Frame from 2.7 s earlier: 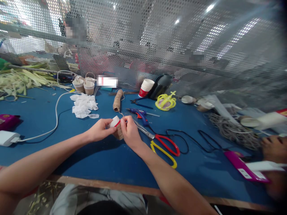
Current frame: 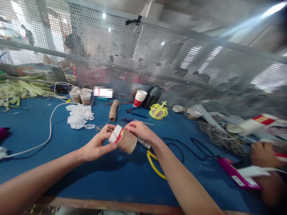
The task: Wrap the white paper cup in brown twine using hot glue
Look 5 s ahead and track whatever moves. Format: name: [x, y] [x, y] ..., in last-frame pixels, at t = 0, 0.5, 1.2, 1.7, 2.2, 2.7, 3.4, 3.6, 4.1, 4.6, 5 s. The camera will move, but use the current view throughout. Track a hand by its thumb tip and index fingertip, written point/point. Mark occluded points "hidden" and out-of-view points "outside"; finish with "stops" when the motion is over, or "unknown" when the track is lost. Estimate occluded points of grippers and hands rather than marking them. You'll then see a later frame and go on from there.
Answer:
white and red paper cup partly wrapped in twine: [124, 139] [119, 135] [117, 136] [116, 135] [116, 135] [116, 135] stops
blue hot glue gun: [134, 121] [137, 122] [138, 132] [136, 135] [135, 138] [137, 137] [137, 135] [136, 136] [137, 136] [138, 135] [139, 134]
left hand: [118, 144]/[118, 145] [115, 139]/[115, 140] [114, 139]/[115, 138] [114, 137]/[115, 138] [113, 138]/[115, 139] stops
right hand: [127, 127]/[126, 129] [135, 124]/[136, 123] [133, 140]/[136, 146] [133, 144]/[132, 144] [133, 145]/[132, 145] [134, 144]/[133, 147] [136, 142]/[132, 143] [135, 143]/[133, 144] [134, 145]/[133, 148] [137, 141]/[133, 143] [138, 142]/[135, 145]

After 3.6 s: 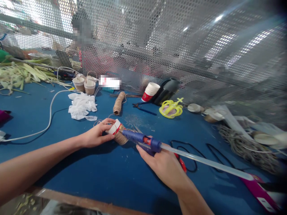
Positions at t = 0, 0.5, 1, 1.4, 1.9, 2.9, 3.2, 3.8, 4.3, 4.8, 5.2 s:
blue hot glue gun: [145, 141] [145, 142] [147, 140] [149, 139] [150, 139] [150, 138] [149, 140] [150, 136] stops
right hand: [140, 144]/[137, 145] [138, 145]/[137, 149] [142, 142]/[137, 143] [143, 143]/[139, 145] [141, 143]/[143, 153] [141, 143]/[142, 152] [142, 144]/[140, 149] [140, 140]/[143, 150] [141, 141]/[147, 152] [141, 142]/[150, 157] [141, 141]/[144, 152]

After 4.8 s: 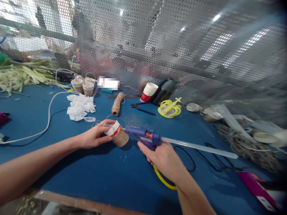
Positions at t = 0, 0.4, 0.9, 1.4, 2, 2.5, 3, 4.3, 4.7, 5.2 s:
white and red paper cup partly wrapped in twine: [118, 134] [118, 134] [118, 134] [118, 134] [117, 134] [117, 134] [117, 133] [118, 135] [119, 139] [120, 143]
blue hot glue gun: [146, 137] [146, 135] [146, 135] [146, 136] [145, 140] [145, 135] [143, 140] [156, 123] [147, 119] [149, 125]
left hand: [113, 138]/[116, 138] [113, 138]/[116, 138] [113, 138]/[116, 138] [112, 138]/[115, 139] [112, 138]/[116, 137] [112, 137]/[115, 138] [112, 137]/[116, 137] [112, 137]/[115, 137] [114, 142]/[117, 140] [115, 144]/[119, 141]
right hand: [139, 142]/[147, 157] [138, 141]/[142, 152] [138, 141]/[142, 151] [139, 142]/[144, 152] [138, 145]/[143, 156] [139, 140]/[141, 148] [137, 146]/[139, 155] [147, 126]/[149, 130] [147, 120]/[147, 123] [114, 127]/[117, 129]

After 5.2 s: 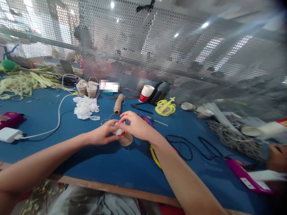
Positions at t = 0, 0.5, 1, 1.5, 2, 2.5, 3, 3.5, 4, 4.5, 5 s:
strand of brown twine: [119, 124] [129, 124] [131, 125] [132, 126] [132, 125] [132, 125] [128, 123] [126, 127] [126, 128] [125, 128] [126, 124]
left hand: [120, 138]/[122, 136] [120, 135]/[122, 135] [121, 137]/[124, 137] [120, 138]/[127, 137] [120, 139]/[125, 139] [120, 139]/[125, 138] [125, 141]/[122, 136] [123, 141]/[120, 142] [124, 143]/[122, 142] [124, 139]/[122, 139] [122, 139]/[121, 140]
right hand: [119, 123]/[121, 125] [130, 120]/[131, 122] [132, 124]/[132, 125] [133, 125]/[134, 127] [132, 125]/[133, 128] [133, 124]/[132, 129] [128, 128]/[128, 130] [126, 129]/[127, 133] [127, 131]/[127, 133] [125, 132]/[125, 135] [127, 127]/[128, 129]

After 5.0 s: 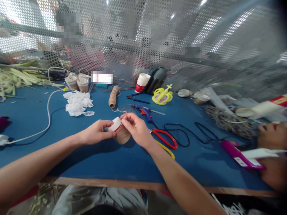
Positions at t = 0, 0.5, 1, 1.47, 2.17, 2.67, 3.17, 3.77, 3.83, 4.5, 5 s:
white and red paper cup partly wrapped in twine: [120, 131] [125, 138] [124, 128] [117, 122] stops
blue hot glue gun: [144, 110] [144, 110] [145, 110] [149, 105] [137, 123] [137, 126] [137, 126] [138, 124] stops
strand of brown twine: [122, 117] [111, 119] [115, 117] [111, 113] [110, 111] stops
left hand: [118, 134]/[117, 134] [119, 139]/[122, 137] [118, 131]/[123, 127] [115, 125]/[116, 121] [114, 124]/[114, 125] stops
right hand: [123, 120]/[123, 122] [110, 120]/[111, 120] [143, 107]/[142, 106] [140, 112]/[141, 113] [133, 129]/[134, 133] [133, 128]/[131, 129] [133, 130]/[132, 131] [135, 129]/[132, 131] [135, 130]/[131, 130] [135, 129]/[134, 133] [135, 129]/[138, 138]

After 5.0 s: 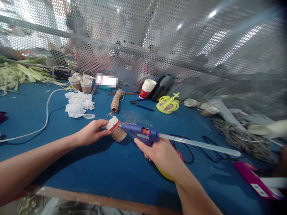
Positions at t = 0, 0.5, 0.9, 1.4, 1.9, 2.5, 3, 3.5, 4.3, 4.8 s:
blue hot glue gun: [143, 133] [141, 136] [147, 129] [146, 129] [146, 130] [142, 135] [146, 131] [145, 126] [143, 114] [150, 118]
strand of brown twine: [110, 115] [110, 116] [110, 115] [111, 115] [111, 115] [111, 115] [111, 115] [111, 115] [111, 114] [116, 115]
right hand: [137, 139]/[139, 149] [135, 141]/[137, 148] [138, 135]/[144, 145] [138, 136]/[144, 145] [137, 137]/[146, 148] [135, 142]/[140, 152] [137, 138]/[143, 147] [137, 134]/[140, 141] [141, 113]/[144, 114] [117, 117]/[116, 118]

